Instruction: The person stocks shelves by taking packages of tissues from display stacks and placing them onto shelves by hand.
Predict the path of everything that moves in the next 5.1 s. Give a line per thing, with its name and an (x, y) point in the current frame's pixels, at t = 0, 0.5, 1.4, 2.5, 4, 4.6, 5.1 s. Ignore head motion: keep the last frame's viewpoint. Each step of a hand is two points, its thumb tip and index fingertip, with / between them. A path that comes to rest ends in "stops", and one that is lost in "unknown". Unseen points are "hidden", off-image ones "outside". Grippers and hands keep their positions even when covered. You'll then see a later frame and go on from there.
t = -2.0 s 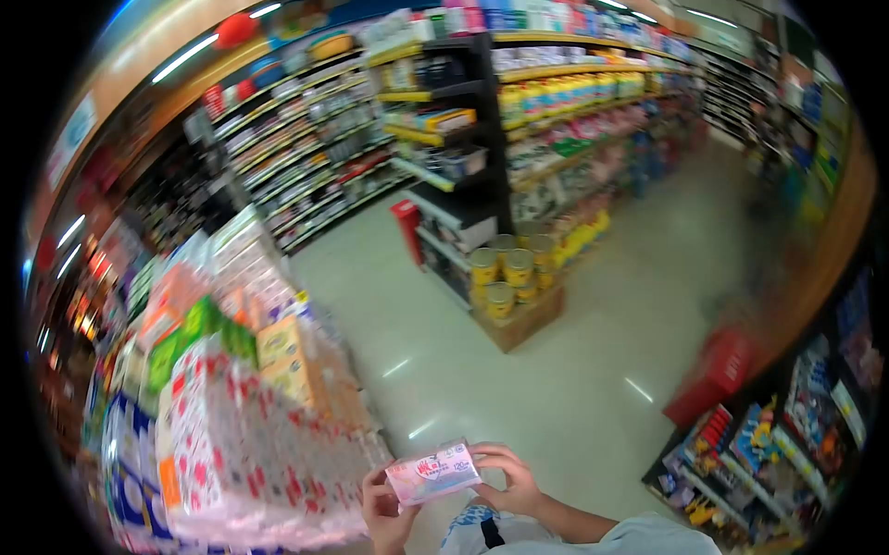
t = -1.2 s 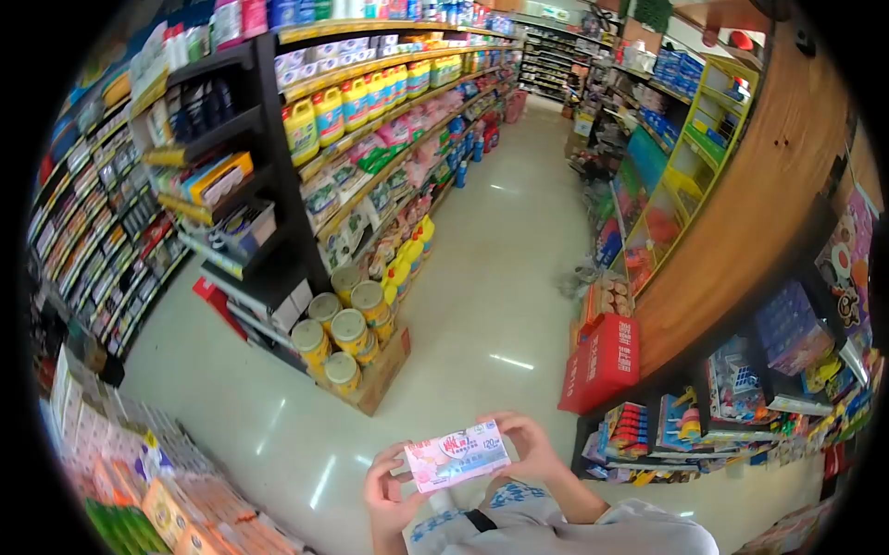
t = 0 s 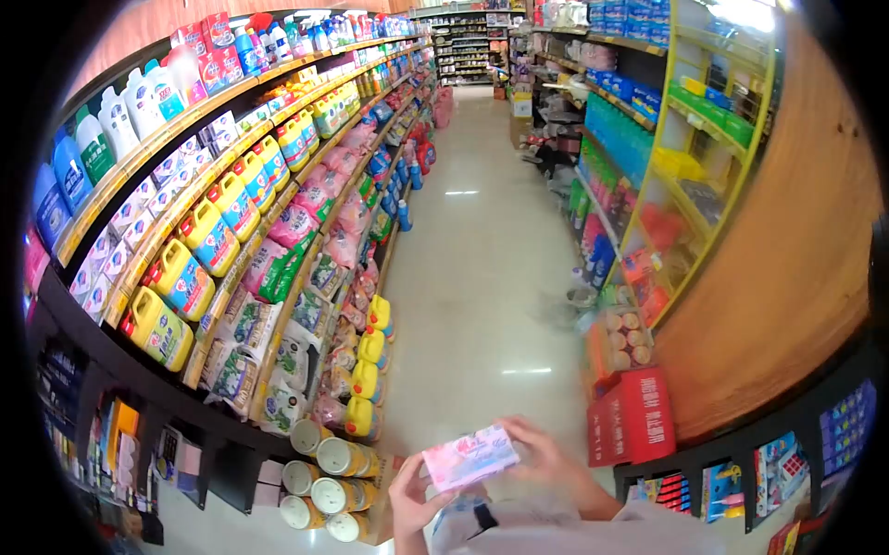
small pink wrapped package: (471, 458) (370, 312) (421, 175) (418, 120) (450, 81) stops
left hand: (456, 492)/(431, 450) (372, 357)/(357, 328) (411, 211)/(403, 197) (412, 140)/(408, 135) (446, 93)/(444, 90) (446, 85)/(443, 82) (445, 83)/(442, 82)
right hand: (506, 473)/(500, 421) (419, 340)/(409, 299) (442, 204)/(442, 181) (431, 134)/(434, 127) (459, 90)/(462, 87) (457, 82)/(457, 82) (455, 83)/(456, 81)

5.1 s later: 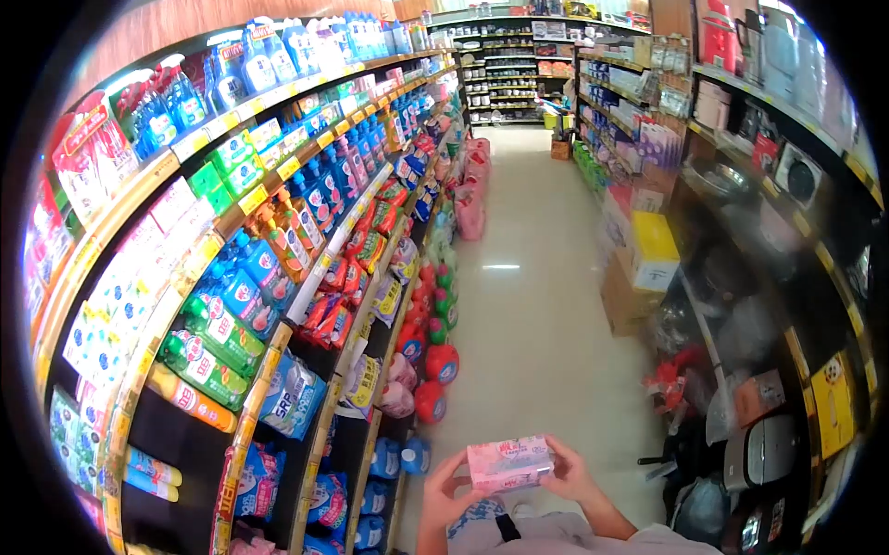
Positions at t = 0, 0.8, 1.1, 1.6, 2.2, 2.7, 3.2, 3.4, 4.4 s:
small pink wrapped package: (508, 463) (403, 259) (330, 258) (189, 225) (144, 231) (133, 244) hidden hidden hidden
left hand: (486, 488)/(468, 449) (405, 298)/(390, 273) (341, 296)/(315, 285) (179, 258)/(166, 251) (131, 250)/(127, 259) (291, 439)/(287, 438) outside outside unknown
right hand: (539, 481)/(541, 435) (443, 279)/(446, 258) (369, 274)/(356, 254) (217, 228)/(203, 206) (159, 216)/(161, 204) (219, 359)/(212, 354) outside outside unknown

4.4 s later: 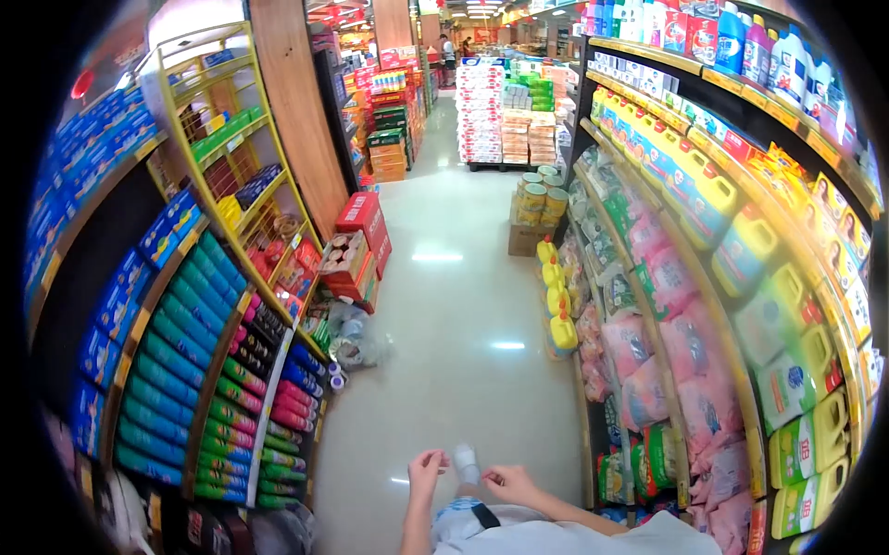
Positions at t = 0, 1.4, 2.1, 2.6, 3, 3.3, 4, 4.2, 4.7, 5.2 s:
left hand: (438, 453)/(444, 453) (415, 224)/(419, 227) (414, 166)/(417, 168) (404, 142)/(405, 146) (406, 139)/(405, 142) (398, 127)/(397, 128) (393, 117)/(393, 118) (394, 106)/(394, 108) (408, 101)/(408, 103) (412, 95)/(412, 96)
right hand: (486, 480)/(485, 474) (440, 213)/(445, 217) (434, 163)/(437, 167) (424, 136)/(428, 140) (427, 137)/(430, 140) (419, 123)/(422, 125) (419, 113)/(421, 115) (420, 104)/(422, 106) (426, 103)/(427, 105) (428, 96)/(431, 97)

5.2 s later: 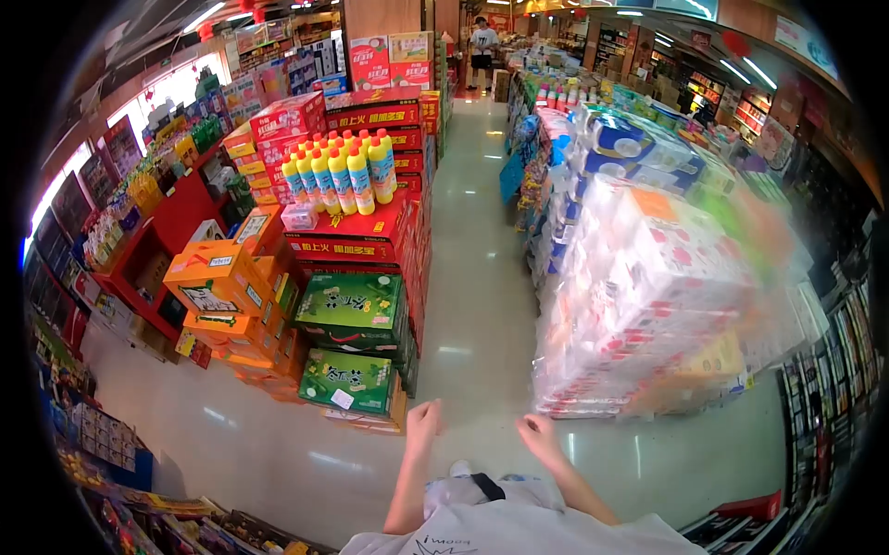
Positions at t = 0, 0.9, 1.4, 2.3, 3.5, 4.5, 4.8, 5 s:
small pink wrapped package: (299, 216) (299, 216) (299, 216) (350, 227) (605, 522) outside outside hidden
left hand: (438, 401)/(436, 420) (338, 289)/(341, 302) (288, 241)/(279, 228) (341, 248)/(330, 236) (593, 497)/(615, 489) outside outside unknown
right hand: (516, 422)/(525, 435) (420, 269)/(425, 275) (329, 230)/(329, 218) (368, 231)/(367, 213) (577, 537)/(595, 549) outside outside unknown

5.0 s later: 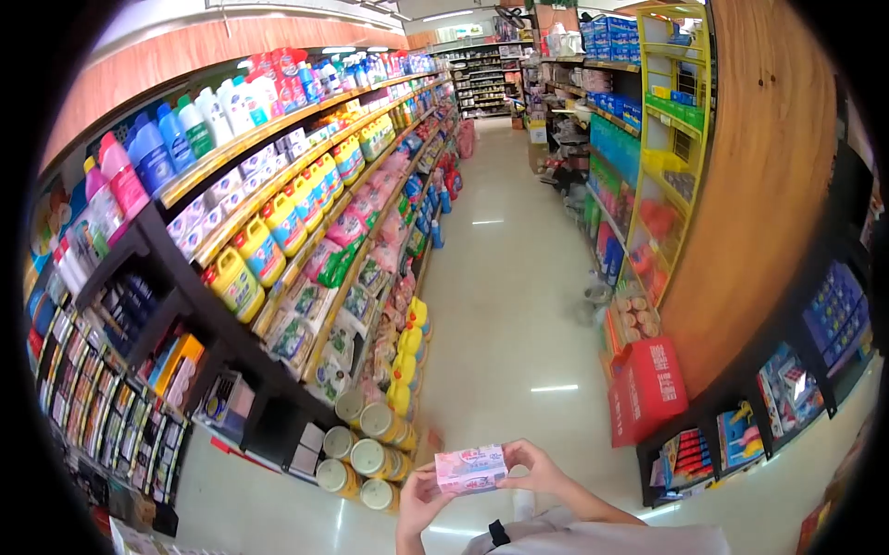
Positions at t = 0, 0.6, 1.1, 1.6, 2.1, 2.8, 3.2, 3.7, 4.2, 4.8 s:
small pink wrapped package: (471, 469) (478, 369) (433, 277) (435, 245) (443, 200) (441, 172) (443, 168) (456, 147) (461, 141) (461, 133)
left hand: (455, 496)/(436, 479) (462, 387)/(452, 374) (421, 293)/(412, 285) (424, 255)/(416, 248) (434, 211)/(427, 205) (434, 180)/(430, 176) (436, 175)/(434, 172) (449, 153)/(447, 150) (455, 145)/(453, 144) (455, 135)/(453, 135)
right hand: (499, 484)/(504, 460) (497, 380)/(502, 364) (449, 287)/(454, 274) (449, 254)/(454, 244) (453, 207)/(458, 200) (448, 176)/(453, 172) (449, 170)/(454, 168) (461, 152)/(465, 150) (465, 144)/(469, 143) (465, 136)/(469, 135)

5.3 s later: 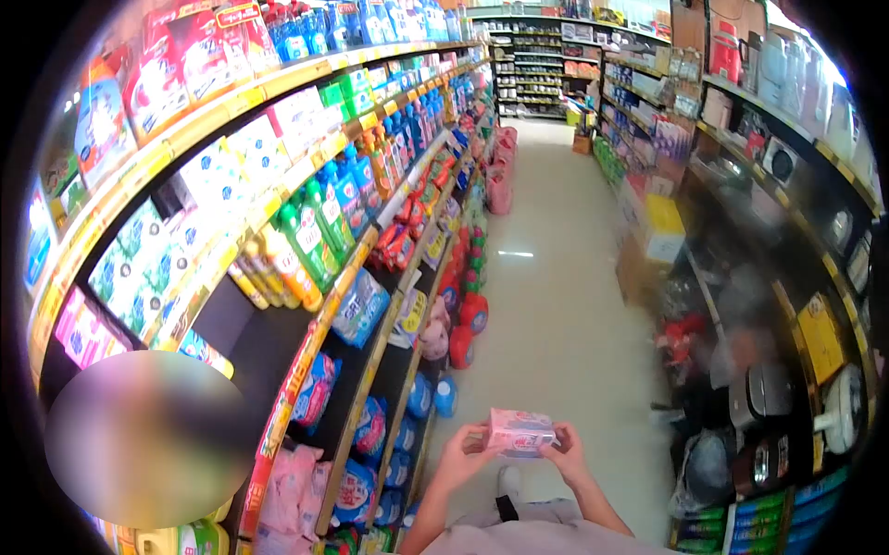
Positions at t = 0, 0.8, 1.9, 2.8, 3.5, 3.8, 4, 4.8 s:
small pink wrapped package: (521, 433) (454, 198) (350, 81) (348, 80) hidden hidden hidden hidden
left hand: (496, 450)/(485, 434) (439, 225)/(425, 212) (325, 110)/(319, 109) (433, 191)/(435, 196) (606, 431)/(602, 434) (631, 457)/(626, 461) (623, 494)/(617, 494) outside
right hand: (538, 449)/(549, 432) (476, 224)/(482, 203) (347, 90)/(345, 84) (407, 150)/(407, 138) (618, 399)/(617, 406) (642, 436)/(642, 444) (633, 486)/(631, 492) outside

